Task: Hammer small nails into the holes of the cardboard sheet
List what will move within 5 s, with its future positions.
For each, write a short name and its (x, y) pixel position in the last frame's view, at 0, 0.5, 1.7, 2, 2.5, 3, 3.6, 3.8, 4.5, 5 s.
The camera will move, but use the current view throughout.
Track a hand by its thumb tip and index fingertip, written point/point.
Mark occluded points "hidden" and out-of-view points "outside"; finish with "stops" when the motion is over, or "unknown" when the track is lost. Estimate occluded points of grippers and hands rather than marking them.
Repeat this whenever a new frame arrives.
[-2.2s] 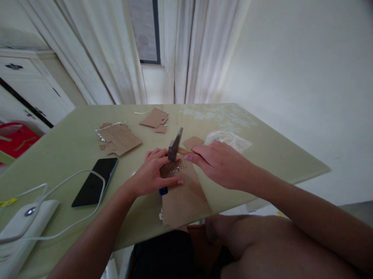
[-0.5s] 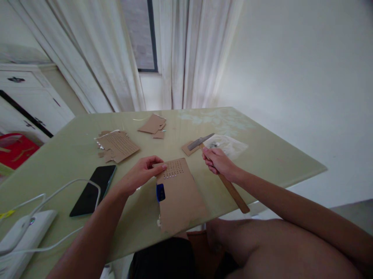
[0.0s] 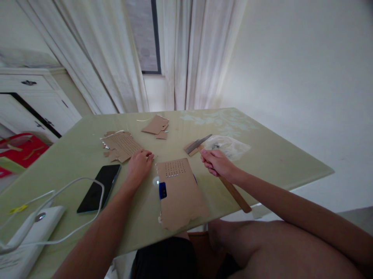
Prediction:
hammer with wooden handle: (203, 152) (202, 153) (200, 154) (200, 154) (199, 149) (196, 152) (193, 158) (197, 151) (194, 158) (198, 156)
left hand: (152, 155)/(153, 156) (145, 160)/(146, 163) (177, 168)/(177, 170) (177, 168)/(176, 170) (178, 170)/(179, 170) (178, 168)/(176, 172) (180, 173)/(179, 176) (181, 174)/(182, 175) (183, 176)/(184, 177) (185, 182)/(184, 174)
right hand: (199, 149)/(204, 162) (197, 150)/(203, 163) (197, 152)/(203, 165) (198, 153)/(204, 165) (197, 152)/(204, 164) (192, 159)/(204, 170) (193, 161)/(206, 170) (195, 156)/(206, 167) (193, 162)/(206, 170) (195, 160)/(207, 169)

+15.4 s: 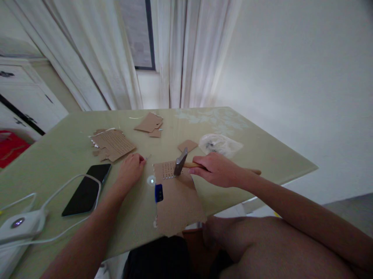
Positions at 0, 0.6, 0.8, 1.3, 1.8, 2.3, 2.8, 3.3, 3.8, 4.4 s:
hammer with wooden handle: (191, 165) (196, 153) (199, 151) (193, 154) (191, 155) (190, 155) (190, 155) (189, 155) (195, 148) (192, 154)
small metal nail: hidden (143, 150) (161, 159) (175, 173) (174, 172) (175, 171) (175, 172) stops
left hand: (143, 161)/(143, 163) (144, 152)/(147, 151) (157, 157)/(157, 157) (172, 172)/(172, 173) (172, 173)/(172, 173) (172, 173)/(173, 173) (174, 174)/(175, 174) (175, 174)/(175, 174) (175, 176)/(176, 177) (176, 177)/(177, 179)
right hand: (189, 169)/(201, 173) (193, 156)/(201, 165) (194, 152)/(197, 162) (188, 154)/(190, 164) (187, 156)/(188, 165) (186, 156)/(188, 165) (184, 156)/(188, 166) (184, 156)/(188, 166) (191, 154)/(200, 164) (189, 161)/(203, 167)

